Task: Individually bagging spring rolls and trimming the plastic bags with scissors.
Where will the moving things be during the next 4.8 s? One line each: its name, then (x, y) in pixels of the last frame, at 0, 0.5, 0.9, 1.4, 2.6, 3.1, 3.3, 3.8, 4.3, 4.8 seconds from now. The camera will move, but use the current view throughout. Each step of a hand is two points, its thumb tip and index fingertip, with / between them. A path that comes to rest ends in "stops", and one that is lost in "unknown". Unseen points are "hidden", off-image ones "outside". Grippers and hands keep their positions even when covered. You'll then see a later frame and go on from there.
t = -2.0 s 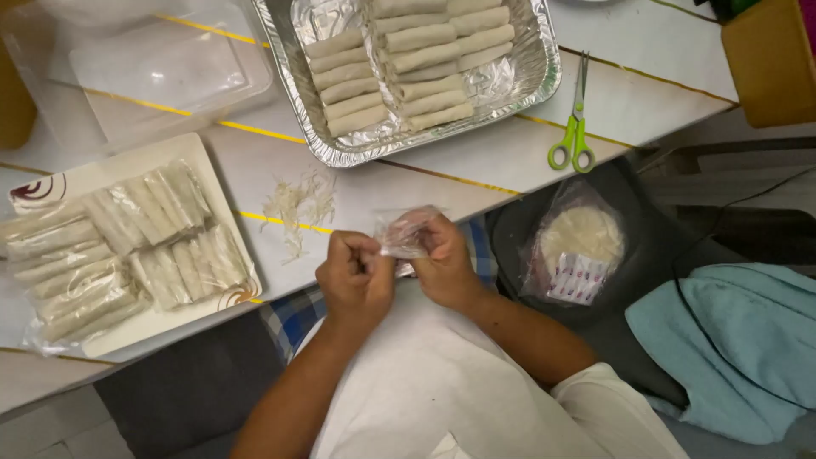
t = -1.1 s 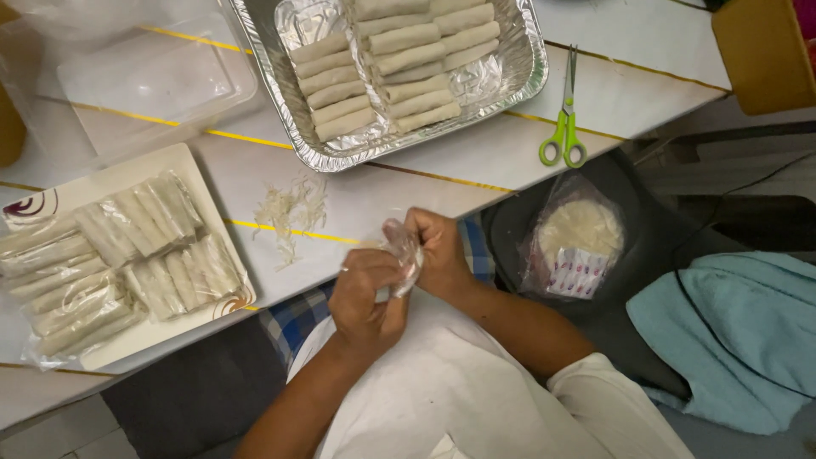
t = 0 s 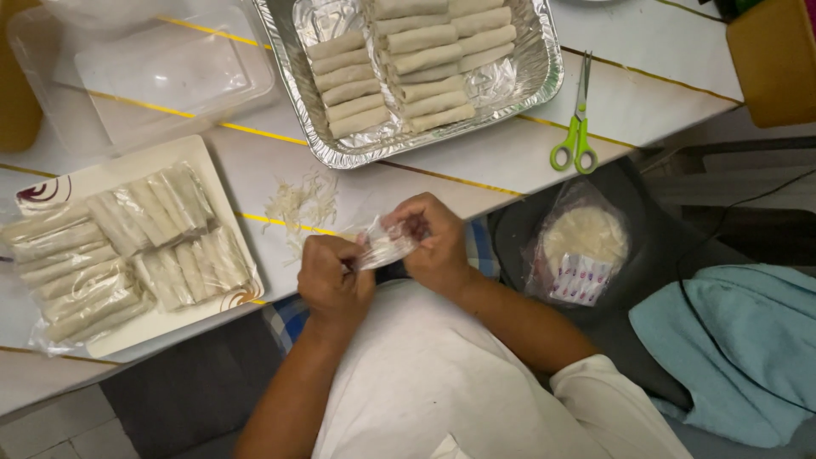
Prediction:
small clear plastic bag: (385, 242) (355, 213) (349, 202) (357, 198) (355, 196) (349, 202) (347, 200) (341, 191) stops
green-handled scissors: (579, 122) (579, 122) (579, 122) (579, 122) (585, 118) (565, 140) (545, 154) (566, 135) stops
left hand: (361, 234)/(358, 259) (326, 217)/(336, 240) (346, 214)/(345, 214) (344, 223)/(342, 212) (359, 219)/(352, 208) (351, 225)/(348, 212) (341, 224)/(340, 210) (345, 212)/(334, 196) (346, 133)/(342, 116) (371, 141)/(371, 108)
right hand: (384, 225)/(396, 221) (368, 231)/(386, 195) (372, 210)/(363, 205) (374, 220)/(372, 182) (562, 124)/(598, 101) (557, 149)/(571, 133) (535, 157)/(549, 145) (558, 135)/(572, 126) (549, 133)/(571, 121) (557, 150)/(575, 144)

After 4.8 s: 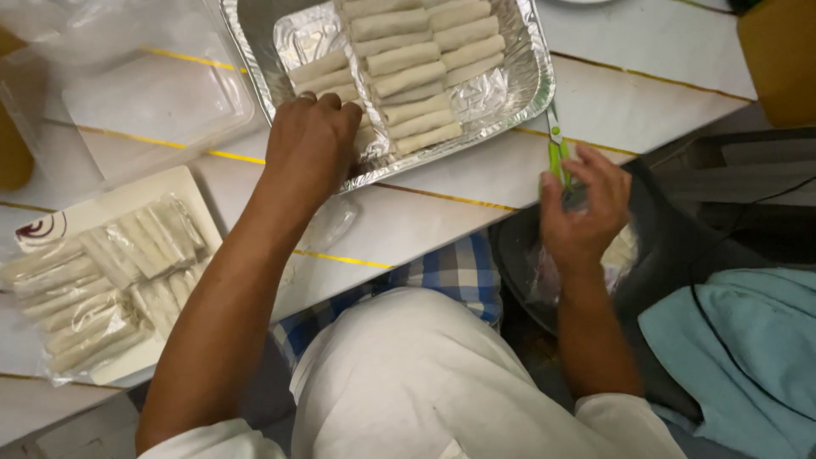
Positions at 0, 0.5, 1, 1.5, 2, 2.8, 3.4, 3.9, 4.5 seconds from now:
uncooked spring roll: (344, 139) (344, 135) (344, 130) (310, 174) (308, 213) (325, 231) (345, 241) (345, 240) (354, 240)
left hand: (354, 162)/(351, 129) (334, 136)/(339, 129) (341, 134)/(330, 125) (304, 169)/(295, 152) (289, 209)/(300, 196) (312, 235)/(311, 217) (343, 245)/(325, 234) (349, 245)/(340, 228) (369, 246)/(346, 229)
right hand: (541, 169)/(561, 163) (407, 251)/(413, 240) (399, 256)/(405, 246) (391, 262)/(395, 250) (392, 259)/(393, 247) (367, 264)/(370, 247) (373, 245)/(382, 234) (376, 240)/(382, 234) (378, 236)/(383, 234)

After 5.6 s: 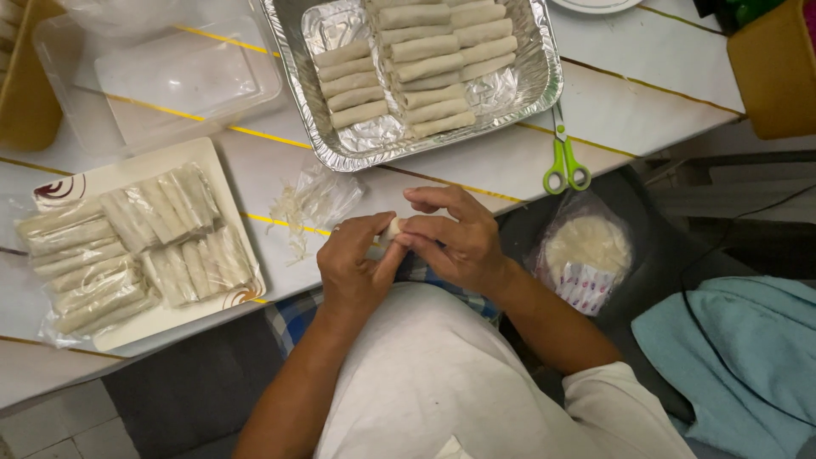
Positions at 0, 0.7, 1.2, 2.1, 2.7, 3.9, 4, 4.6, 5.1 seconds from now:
uncooked spring roll: (391, 229) (398, 226) (398, 231) (374, 226) (394, 245) (388, 238) stops
left hand: (403, 231)/(393, 214) (409, 234)/(397, 218) (405, 235)/(397, 221) (365, 218)/(355, 209) (407, 256)/(397, 227) (401, 245)/(399, 225) (400, 244)/(398, 224) (401, 244)/(390, 223) (405, 243)/(399, 221)
right hand: (399, 236)/(398, 225) (396, 240)/(405, 218) (398, 235)/(399, 228) (397, 248)/(400, 209) (414, 247)/(418, 213) (406, 238)/(405, 229) (406, 240)/(409, 217) (407, 241)/(407, 232) (409, 235)/(407, 230)

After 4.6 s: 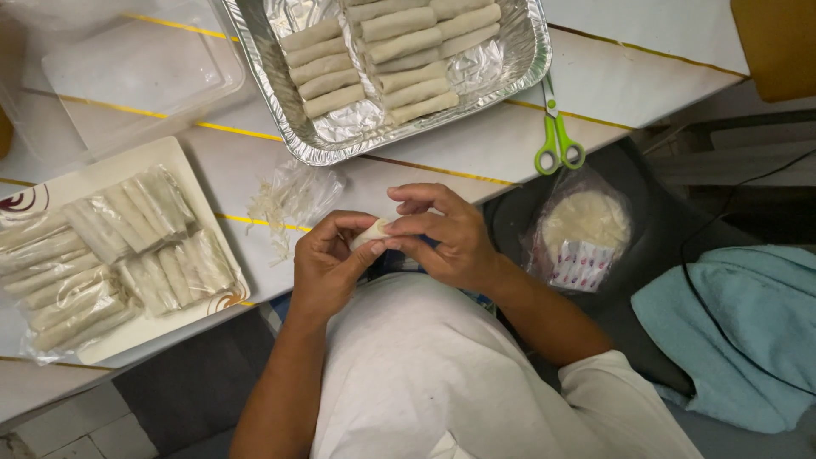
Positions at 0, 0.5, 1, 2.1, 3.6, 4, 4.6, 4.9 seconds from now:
green-handled scissors: (552, 119) (552, 119) (552, 119) (549, 122) (555, 144) (530, 210) (397, 266) (393, 267)
uncooked spring roll: (370, 236) (371, 234) (373, 232) (364, 240) (357, 240) (350, 237) (336, 247) (336, 250)
left hand: (386, 241)/(373, 220) (389, 239)/(382, 217) (387, 239)/(380, 216) (384, 242)/(371, 223) (375, 242)/(361, 222) (368, 240)/(352, 216) (356, 245)/(342, 231) (355, 248)/(341, 233)
right hand: (389, 241)/(387, 231) (391, 234)/(389, 228) (415, 230)/(420, 206) (535, 165)/(562, 154) (558, 185)/(577, 160) (513, 255)/(527, 217) (412, 323)/(402, 277) (412, 321)/(400, 278)

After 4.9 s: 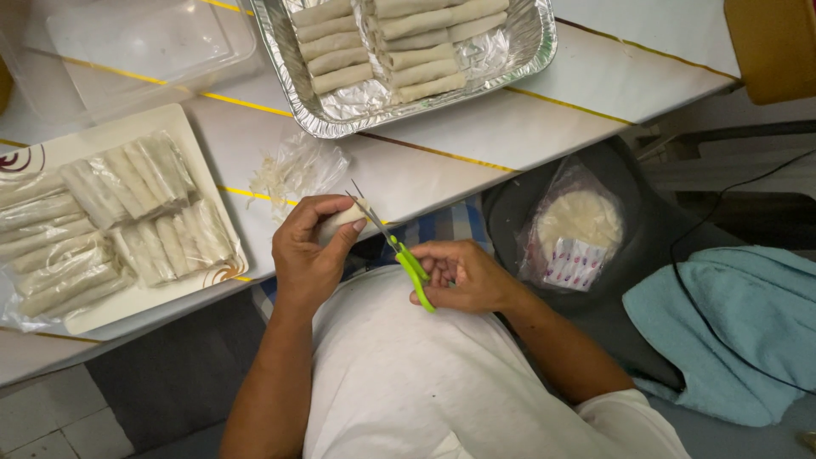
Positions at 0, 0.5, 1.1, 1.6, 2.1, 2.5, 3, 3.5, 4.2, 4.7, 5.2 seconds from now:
green-handled scissors: (396, 246) (397, 247) (400, 248) (401, 250) (402, 250) (399, 249) (415, 238) (401, 252) (403, 249) (405, 250) (410, 248)
right hand: (413, 299)/(402, 258) (413, 297)/(401, 258) (417, 292)/(405, 257) (418, 296)/(405, 260) (416, 302)/(403, 264) (413, 299)/(402, 264) (423, 282)/(414, 250) (417, 306)/(407, 265) (417, 301)/(408, 267) (420, 295)/(409, 262) (420, 294)/(408, 266)

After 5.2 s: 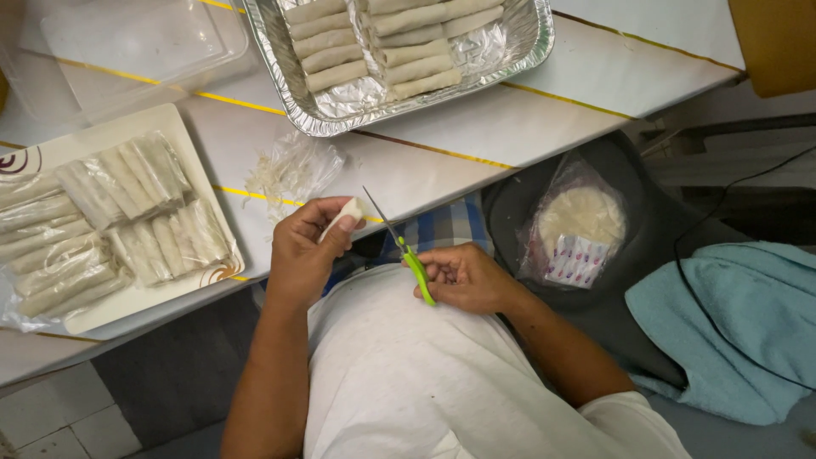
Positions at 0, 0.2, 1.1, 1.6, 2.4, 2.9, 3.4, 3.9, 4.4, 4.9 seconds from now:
left hand: (353, 218)/(354, 203) (359, 225)/(345, 196) (358, 224)/(360, 210) (361, 225)/(357, 206) (364, 229)/(355, 211) (361, 227)/(357, 211) (355, 217)/(357, 203) (364, 225)/(359, 211) (363, 226)/(365, 216) (362, 227)/(364, 219)

